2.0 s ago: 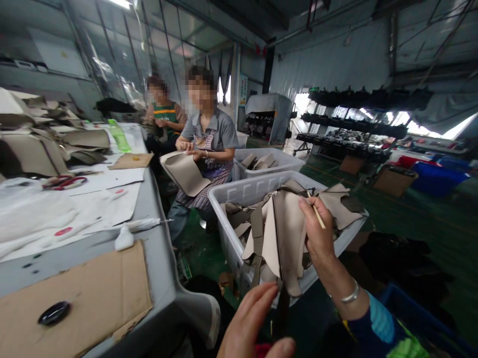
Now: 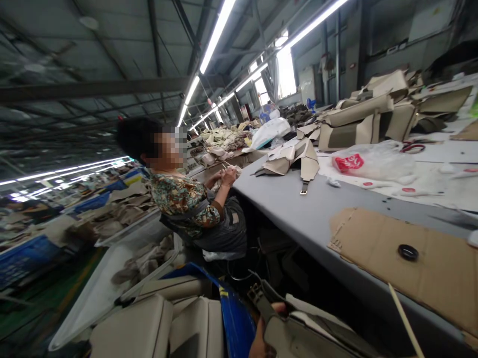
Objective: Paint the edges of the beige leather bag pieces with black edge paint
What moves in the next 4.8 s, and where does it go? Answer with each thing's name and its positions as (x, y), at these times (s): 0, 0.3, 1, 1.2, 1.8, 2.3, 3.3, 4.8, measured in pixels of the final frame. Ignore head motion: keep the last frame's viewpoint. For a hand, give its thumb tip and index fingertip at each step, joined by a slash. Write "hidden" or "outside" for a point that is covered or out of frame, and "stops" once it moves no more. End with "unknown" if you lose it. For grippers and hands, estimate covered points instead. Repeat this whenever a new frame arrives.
thin wooden paint stick: hidden outside outside outside outside (407, 351) outside outside
beige leather bag piece with straps: hidden outside outside outside outside (340, 345) hidden hidden

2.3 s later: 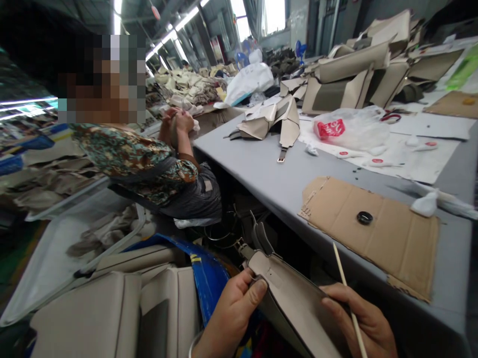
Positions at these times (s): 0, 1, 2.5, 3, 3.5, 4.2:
thin wooden paint stick: (350, 300) (444, 290) (423, 235) (433, 223) (449, 230) (367, 256)
beige leather bag piece with straps: (299, 303) hidden hidden hidden hidden (324, 296)
right hand: (326, 304)/(322, 300) (443, 290)/(402, 250) (391, 224)/(386, 224) (402, 213)/(396, 216) (413, 221)/(408, 219) (342, 254)/(341, 256)

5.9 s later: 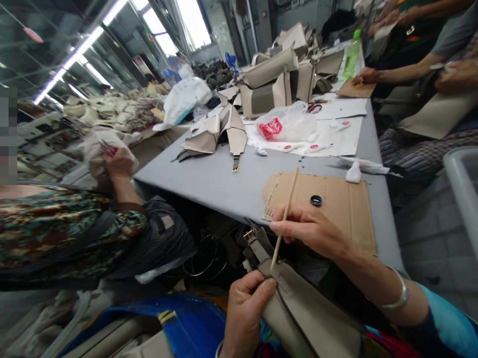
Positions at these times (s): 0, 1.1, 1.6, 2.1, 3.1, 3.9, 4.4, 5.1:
thin wooden paint stick: (285, 219) hidden hidden (305, 275) (327, 290) (335, 289) (343, 314) (321, 292)
beige leather bag piece with straps: (302, 313) (258, 277) (258, 281) (268, 296) (286, 297) (298, 310) (301, 329) (292, 324)
left hand: (274, 283)/(278, 282) (241, 269)/(244, 276) (237, 266)/(241, 272) (238, 266)/(240, 270) (226, 292)/(255, 287) (254, 327)/(256, 305) (235, 343)/(247, 352) (263, 309)/(269, 317)

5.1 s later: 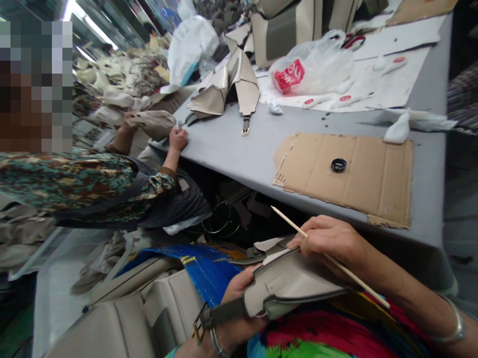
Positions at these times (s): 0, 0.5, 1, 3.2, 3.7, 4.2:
thin wooden paint stick: (330, 257) (333, 230) (328, 227) (392, 189) (394, 165) (428, 156)
left hand: (267, 264)/(273, 272) (265, 272)/(281, 268) (276, 283)/(286, 292) unknown
right hand: (307, 249)/(307, 262) (309, 240)/(308, 230) (305, 232)/(304, 229) (370, 179)/(352, 174) (360, 166)/(358, 166) (373, 160)/(376, 158)

